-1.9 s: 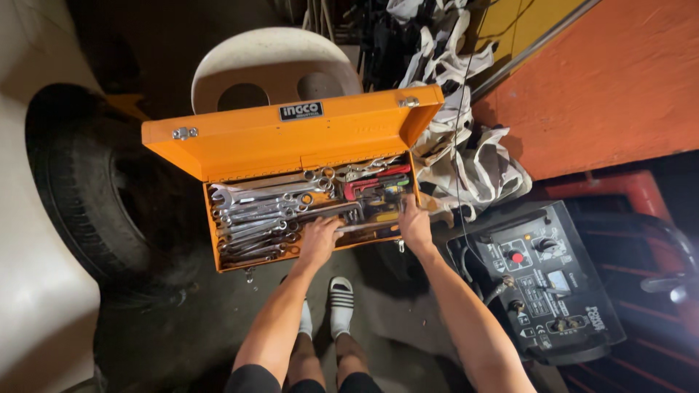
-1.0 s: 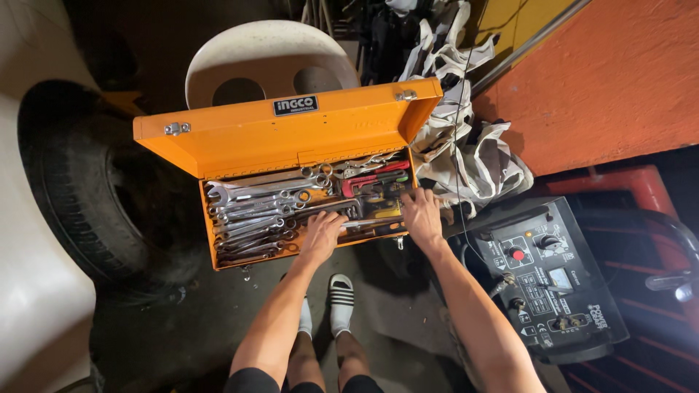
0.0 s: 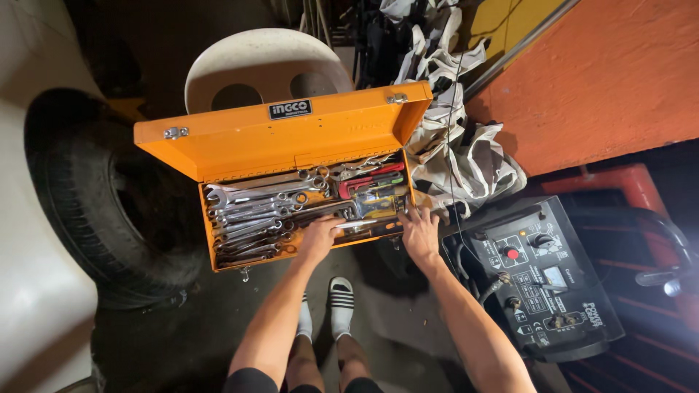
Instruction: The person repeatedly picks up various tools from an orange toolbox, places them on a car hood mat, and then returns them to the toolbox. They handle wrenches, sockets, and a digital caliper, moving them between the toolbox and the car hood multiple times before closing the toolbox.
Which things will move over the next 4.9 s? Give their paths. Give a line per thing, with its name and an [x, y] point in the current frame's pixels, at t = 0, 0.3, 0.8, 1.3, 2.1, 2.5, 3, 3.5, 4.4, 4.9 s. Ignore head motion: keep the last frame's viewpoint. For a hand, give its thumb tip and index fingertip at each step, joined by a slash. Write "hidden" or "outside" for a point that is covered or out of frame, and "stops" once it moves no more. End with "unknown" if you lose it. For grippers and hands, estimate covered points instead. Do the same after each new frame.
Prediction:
T-handle socket wrenches: hidden hidden hidden hidden outside outside outside outside [170, 281] [296, 245]
left hand: [339, 230]/[343, 221] [335, 232]/[336, 226] [339, 241]/[338, 233] [321, 223]/[321, 215] outside outside outside outside [190, 271]/[194, 262] [248, 253]/[251, 241]
right hand: [408, 226]/[400, 215] [407, 228]/[397, 217] [406, 227]/[398, 215] [396, 225]/[390, 208] [81, 253]/[65, 207] outside outside outside [224, 225]/[243, 229] [363, 205]/[371, 206]

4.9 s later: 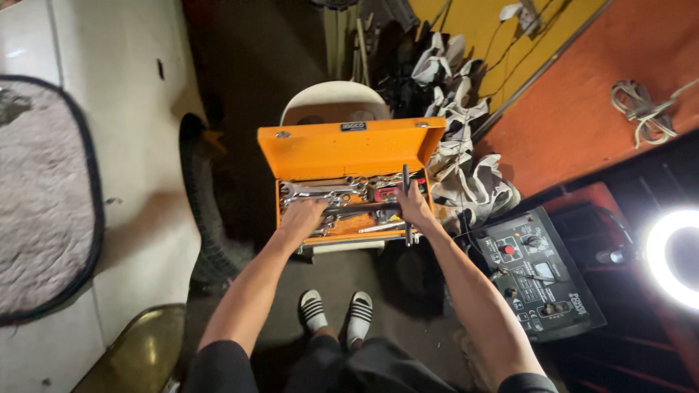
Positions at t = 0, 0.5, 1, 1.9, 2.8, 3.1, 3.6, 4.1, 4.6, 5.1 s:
T-handle socket wrenches: [355, 209] [368, 229] [375, 201] [372, 206] [367, 183] [338, 176] [346, 202] [342, 206] [358, 196] [383, 172]
left hand: [321, 216]/[322, 208] [340, 238]/[333, 232] [351, 210]/[347, 202] [346, 217]/[346, 212] [369, 192]/[367, 193] [347, 175]/[354, 187] [331, 215]/[333, 227] [317, 201]/[316, 211] [343, 185]/[336, 187] [377, 177]/[373, 165]
right hand: [397, 191]/[402, 193] [404, 224]/[400, 222] [414, 197]/[418, 186] [411, 207]/[417, 194] [379, 170]/[379, 158] [361, 200]/[360, 181] [368, 208]/[365, 205] [358, 215]/[356, 210] [378, 208]/[374, 202] [382, 177]/[374, 177]

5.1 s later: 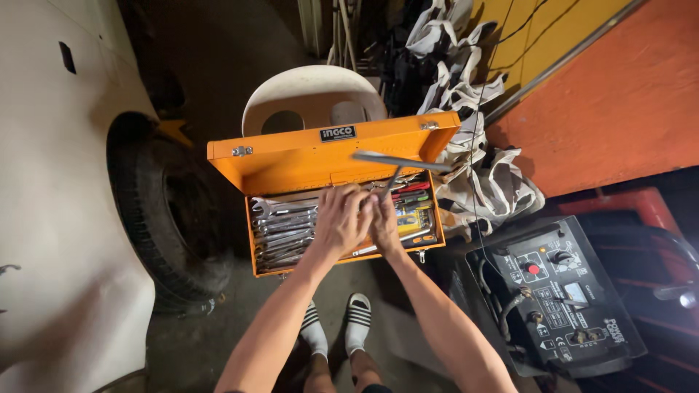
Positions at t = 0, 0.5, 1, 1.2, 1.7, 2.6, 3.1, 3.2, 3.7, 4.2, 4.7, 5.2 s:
T-handle socket wrenches: [382, 196] [365, 220] [366, 223] [370, 218] [376, 216] stops
left hand: [374, 204]/[367, 188] [337, 239]/[333, 233] [348, 236]/[338, 233] [354, 230]/[347, 225] [357, 230]/[356, 218] [351, 225]/[354, 219] [357, 226]/[359, 218] [362, 231]/[361, 219] [356, 232]/[362, 220] [348, 224]/[356, 213] [345, 225]/[352, 211] [351, 222]/[358, 210]
right hand: [379, 196]/[369, 194] [376, 229]/[370, 228] [411, 221]/[416, 213] [418, 218]/[421, 206] [429, 219]/[432, 201] [432, 219]/[434, 202] [433, 221]/[436, 203] [433, 223]/[436, 202] [432, 220]/[434, 204] [432, 213]/[434, 199] [427, 213]/[432, 204] [434, 213]/[436, 202]

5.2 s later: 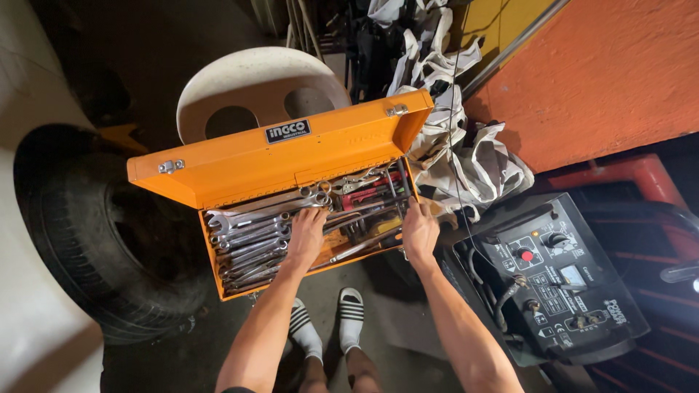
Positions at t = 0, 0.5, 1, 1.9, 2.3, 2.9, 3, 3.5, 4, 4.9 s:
left hand: [322, 227]/[328, 213] [328, 225]/[329, 219] [318, 222]/[319, 217] [314, 221]/[317, 215] [323, 222]/[328, 214] [320, 229]/[328, 216] [320, 228]/[329, 217] [319, 231]/[330, 214] [323, 225]/[329, 212] [252, 232]/[229, 209]
right hand: [411, 210]/[413, 197] [409, 204]/[413, 190] [402, 204]/[404, 196] [401, 203]/[404, 198] [403, 200]/[405, 196] [406, 196]/[407, 189] [405, 196]/[406, 191] [408, 208]/[409, 193] [408, 207]/[411, 201] [289, 224]/[294, 192]

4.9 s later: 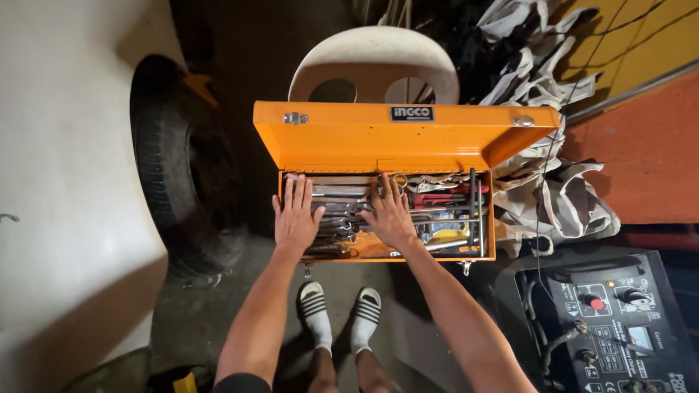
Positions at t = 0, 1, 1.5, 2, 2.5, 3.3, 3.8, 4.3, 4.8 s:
small plastic bag of green parts: hidden hidden outside outside outside outside outside outside [301, 320]
left hand: [324, 208]/[309, 179] [282, 220]/[248, 191] [118, 298]/[47, 273] outside outside outside outside outside [308, 266]/[309, 230]
right hand: [362, 211]/[375, 180] [318, 216]/[337, 173] [190, 273]/[195, 211] outside outside outside outside outside/[27, 163] [344, 280]/[360, 239]

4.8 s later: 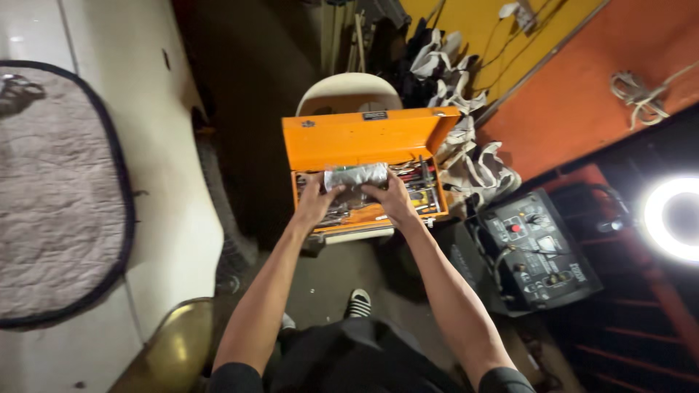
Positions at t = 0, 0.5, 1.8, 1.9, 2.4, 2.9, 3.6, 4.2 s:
small plastic bag of green parts: [355, 178] [377, 192] [367, 197] [366, 197] [366, 195] [373, 203] [368, 210] [366, 210]
left hand: [343, 188]/[338, 174] [360, 203]/[355, 193] [350, 199]/[353, 207] [344, 198]/[349, 206] [359, 209]/[354, 200] [362, 205]/[360, 201] [358, 215]/[359, 212] [362, 218]/[357, 209]
right hand: [363, 189]/[367, 171] [391, 200]/[391, 191] [385, 200]/[380, 197] [385, 200]/[380, 197] [382, 203]/[383, 188] [383, 204]/[380, 202] [376, 212]/[375, 209] [370, 220]/[370, 208]

